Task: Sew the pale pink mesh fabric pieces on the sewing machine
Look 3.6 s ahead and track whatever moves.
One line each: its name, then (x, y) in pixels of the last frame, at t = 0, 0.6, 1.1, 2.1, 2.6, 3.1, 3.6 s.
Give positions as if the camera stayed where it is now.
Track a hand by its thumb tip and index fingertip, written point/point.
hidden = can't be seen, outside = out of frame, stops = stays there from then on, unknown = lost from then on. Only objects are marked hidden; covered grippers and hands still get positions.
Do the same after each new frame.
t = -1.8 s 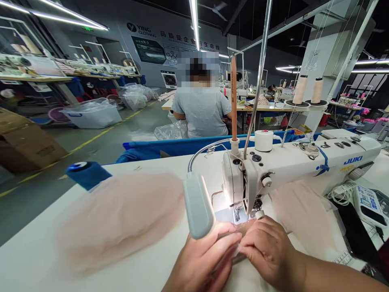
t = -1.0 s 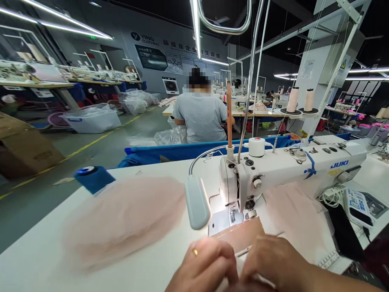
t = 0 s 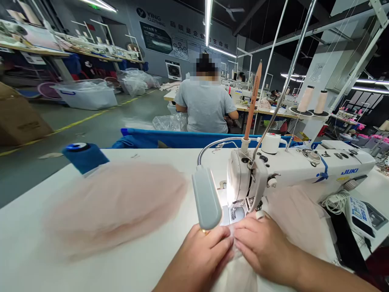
pale pink mesh fabric piece: (236, 266) (242, 257) (238, 254) (237, 253) (236, 245) (234, 243) (232, 242)
left hand: (228, 243)/(230, 251) (227, 237)/(236, 231) (226, 238)/(236, 232) (219, 244)/(227, 257) (223, 236)/(227, 245) unknown
right hand: (241, 240)/(237, 247) (245, 225)/(239, 229) (229, 267)/(235, 245) outside/(247, 263) (238, 278)/(245, 250) (234, 270)/(247, 253) (234, 255)/(244, 243)

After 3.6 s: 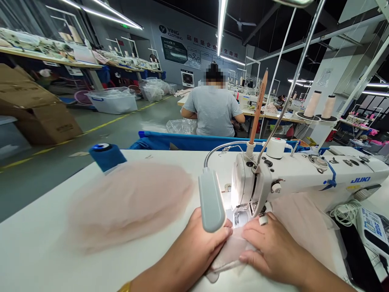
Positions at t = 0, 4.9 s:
pale pink mesh fabric piece: (235, 247) (262, 254)
right hand: (236, 262)/(247, 249) (268, 287)/(267, 267)

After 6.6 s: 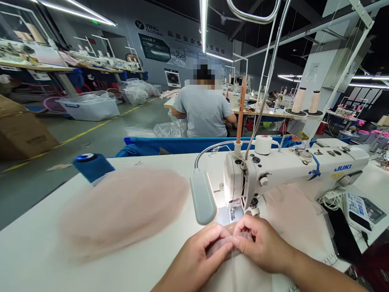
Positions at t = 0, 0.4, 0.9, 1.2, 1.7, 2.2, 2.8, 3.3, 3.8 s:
left hand: (232, 240)/(224, 255) (229, 240)/(229, 251) (229, 243)/(225, 252) (230, 244)/(223, 252) (231, 244)/(224, 250) (232, 242)/(226, 254) (234, 241)/(227, 256) (236, 240)/(225, 259) (228, 235)/(229, 249)
right hand: (232, 245)/(236, 243) (233, 245)/(235, 242) (236, 243)/(239, 245) (238, 244)/(240, 247) (240, 241)/(241, 248) (242, 242)/(243, 247) (232, 252)/(236, 244) (237, 246)/(240, 244) (239, 231)/(239, 237)

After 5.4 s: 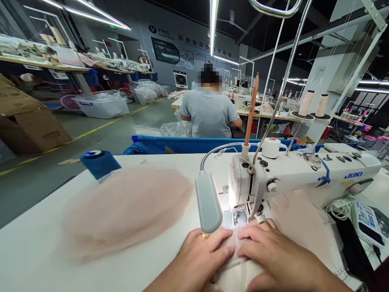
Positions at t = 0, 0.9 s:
pale pink mesh fabric piece: (237, 258) (241, 233)
left hand: (221, 281)/(233, 262) (237, 232)/(227, 254)
right hand: (241, 281)/(243, 262) (251, 222)/(253, 241)

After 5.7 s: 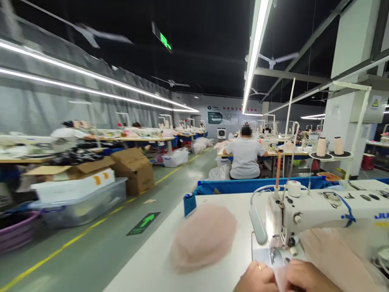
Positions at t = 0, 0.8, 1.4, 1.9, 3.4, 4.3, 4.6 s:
pale pink mesh fabric piece: (280, 274) (285, 289) (284, 291) outside outside outside (285, 290)
left hand: outside (268, 290)/outside (269, 286)/outside (268, 287)/outside (267, 285)/(283, 291) (273, 288)/outside (269, 291)/outside
right hand: (281, 290)/outside outside outside outside outside outside outside

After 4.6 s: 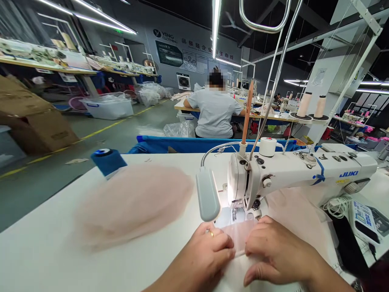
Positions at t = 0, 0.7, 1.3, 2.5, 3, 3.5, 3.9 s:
pale pink mesh fabric piece: (239, 247) (238, 245) (238, 243) (237, 239) (236, 236) (235, 234) (234, 233)
left hand: (221, 252)/(235, 263) (227, 246)/(230, 257) (225, 236)/(229, 248) (225, 238)/(230, 250) unknown
right hand: outside/(257, 265) (234, 277)/(246, 255) (237, 266)/(243, 250) (235, 263)/(249, 253) (235, 256)/(243, 247) (236, 247)/(243, 241) (238, 241)/(239, 235)

